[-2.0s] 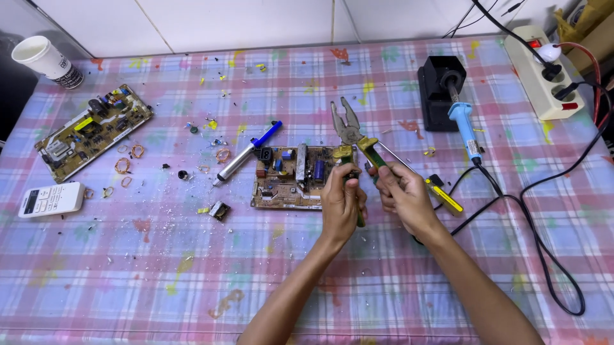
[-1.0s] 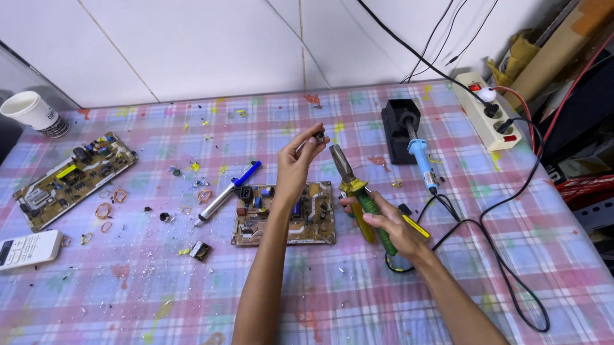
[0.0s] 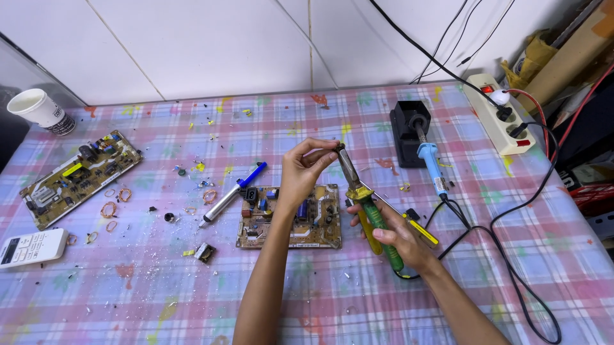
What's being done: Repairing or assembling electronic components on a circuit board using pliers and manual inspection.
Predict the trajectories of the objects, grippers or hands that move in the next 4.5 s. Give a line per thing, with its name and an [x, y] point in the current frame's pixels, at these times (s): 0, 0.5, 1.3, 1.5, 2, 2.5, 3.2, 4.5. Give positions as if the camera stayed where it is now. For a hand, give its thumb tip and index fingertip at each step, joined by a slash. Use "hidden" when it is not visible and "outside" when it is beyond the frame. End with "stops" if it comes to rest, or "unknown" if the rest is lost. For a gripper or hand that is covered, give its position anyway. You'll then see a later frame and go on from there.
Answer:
green and yellow pliers: [360, 194] [360, 195] [365, 192] [355, 181] [344, 163] [344, 160] [344, 176] [343, 173]
small black coil component: [340, 147] [341, 149] [349, 147] [337, 140] [324, 122] [325, 122] [325, 146] [323, 143]
left hand: [337, 154]/[335, 144] [338, 156]/[339, 145] [348, 164]/[327, 150] [377, 185]/[366, 193] [363, 166]/[356, 176] [377, 164]/[355, 172] [375, 185]/[364, 195] [374, 180]/[360, 189]
right hand: [371, 229]/[360, 216] [368, 238]/[362, 221] [373, 229]/[358, 210] [361, 210]/[366, 180] [339, 180]/[353, 177] [350, 202]/[347, 204] [354, 217]/[352, 216] [354, 214]/[351, 213]

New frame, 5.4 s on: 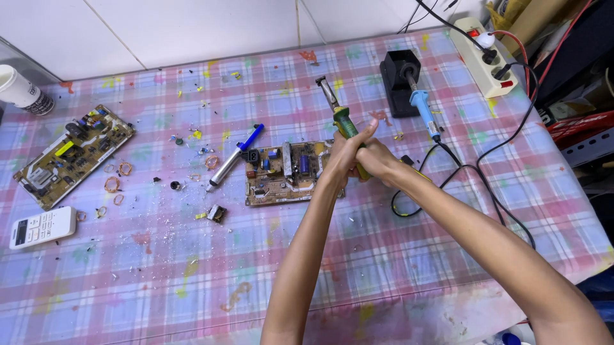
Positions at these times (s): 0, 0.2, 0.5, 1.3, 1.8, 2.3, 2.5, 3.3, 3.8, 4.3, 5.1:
green and yellow pliers: [342, 117] [339, 118] [344, 124] [349, 130] [355, 119] [354, 137] [357, 142] [350, 130] [349, 120] [342, 122] [342, 125]
small black coil component: [320, 80] [319, 79] [324, 84] [330, 92] [336, 74] [341, 94] [343, 94] [334, 86] [326, 67] [329, 75] [322, 81]
left hand: [379, 126]/[353, 136] [376, 131]/[353, 138] [378, 148]/[356, 149] [381, 154]/[370, 161] [381, 132]/[353, 137] [337, 108]/[316, 91] [341, 98]/[337, 91] [380, 146]/[354, 148] [372, 126]/[350, 125] [378, 153]/[336, 135] [375, 147]/[336, 140]
right hand: [349, 159]/[344, 161] [345, 165]/[341, 167] [353, 173]/[350, 177] [357, 177]/[354, 180] [370, 174]/[352, 155] [373, 194]/[338, 169] [371, 200]/[342, 169] [359, 180]/[349, 177] [358, 167]/[352, 161] [340, 176]/[343, 173] [335, 130]/[332, 158]

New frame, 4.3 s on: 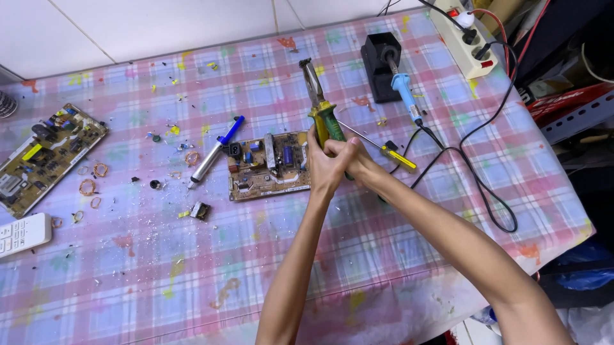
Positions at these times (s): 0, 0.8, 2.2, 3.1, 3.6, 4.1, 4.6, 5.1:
green and yellow pliers: [321, 111] [319, 114] [331, 127] [470, 191] [463, 143] [460, 136] stops
small black coil component: [305, 62] [296, 69] hidden hidden [312, 116] [312, 143] [323, 148] [325, 150]
left hand: [358, 141]/[316, 125] [355, 135]/[317, 129] [338, 169]/[324, 140] [332, 106]/[322, 111] [310, 123]/[301, 107] [309, 148]/[309, 139] [317, 152]/[318, 146] [324, 155]/[318, 147]
right hand: [324, 166]/[328, 163] [312, 120]/[313, 149] [343, 161]/[329, 161] [479, 219]/[480, 199] [459, 165]/[485, 144] [388, 159]/[384, 152] [326, 154]/[327, 152] [336, 151]/[334, 151]

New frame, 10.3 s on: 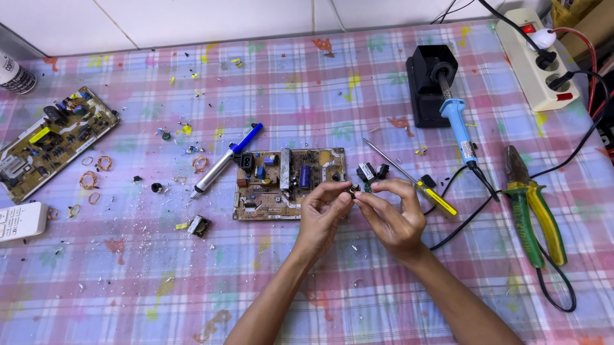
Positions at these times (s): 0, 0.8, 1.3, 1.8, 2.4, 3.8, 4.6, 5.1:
small black coil component: [351, 193] [353, 194] [355, 195] [354, 191] [356, 191] [331, 174] [334, 177] [336, 177]
yellow-handled screwdriver: [414, 180] [414, 180] [414, 180] [414, 180] [414, 180] [395, 201] [417, 222] [429, 215]
left hand: [347, 194]/[347, 184] [358, 202]/[351, 186] [358, 202]/[352, 189] [352, 198]/[348, 182] [354, 198]/[350, 183] [333, 185]/[326, 167] [337, 188]/[331, 170] [337, 187]/[332, 169]
right hand: [359, 195]/[358, 194] [365, 186]/[363, 185] [366, 187]/[361, 186] [365, 191]/[367, 178] [366, 189]/[368, 182] [398, 177]/[382, 154] [383, 199]/[362, 177] [370, 191]/[369, 188]

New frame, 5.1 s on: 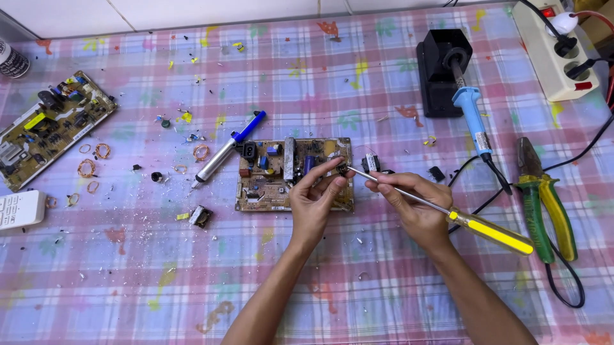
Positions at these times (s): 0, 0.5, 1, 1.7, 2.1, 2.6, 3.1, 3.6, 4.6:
small black coil component: [343, 169] [343, 170] [346, 174] [331, 163] [318, 156] [317, 157] [337, 166] [358, 182] [356, 178]
yellow-handled screwdriver: [443, 210] [437, 199] [435, 177] [439, 159] [419, 158] [446, 138] [392, 139] stops
blue soldering iron: [466, 100] [466, 100] [466, 100] [466, 100] [466, 100] [485, 97] [505, 89] stops
black soldering iron stand: [443, 73] [443, 73] [443, 73] [443, 73] [443, 73] [450, 71] [457, 67] stops
left hand: [345, 179]/[339, 160] [345, 180]/[339, 161] [350, 184]/[345, 164] [329, 172]/[323, 154] [319, 166]/[312, 149] [319, 167]/[311, 150] [336, 175]/[329, 157] [357, 186]/[358, 176] [351, 179]/[349, 171]
right hand: [380, 184]/[379, 181] [380, 177]/[376, 173] [387, 170]/[379, 169] [393, 167]/[391, 162] [396, 165]/[385, 161] [439, 144]/[430, 139] [394, 163]/[399, 159] [360, 183]/[363, 180] [365, 178]/[362, 178]

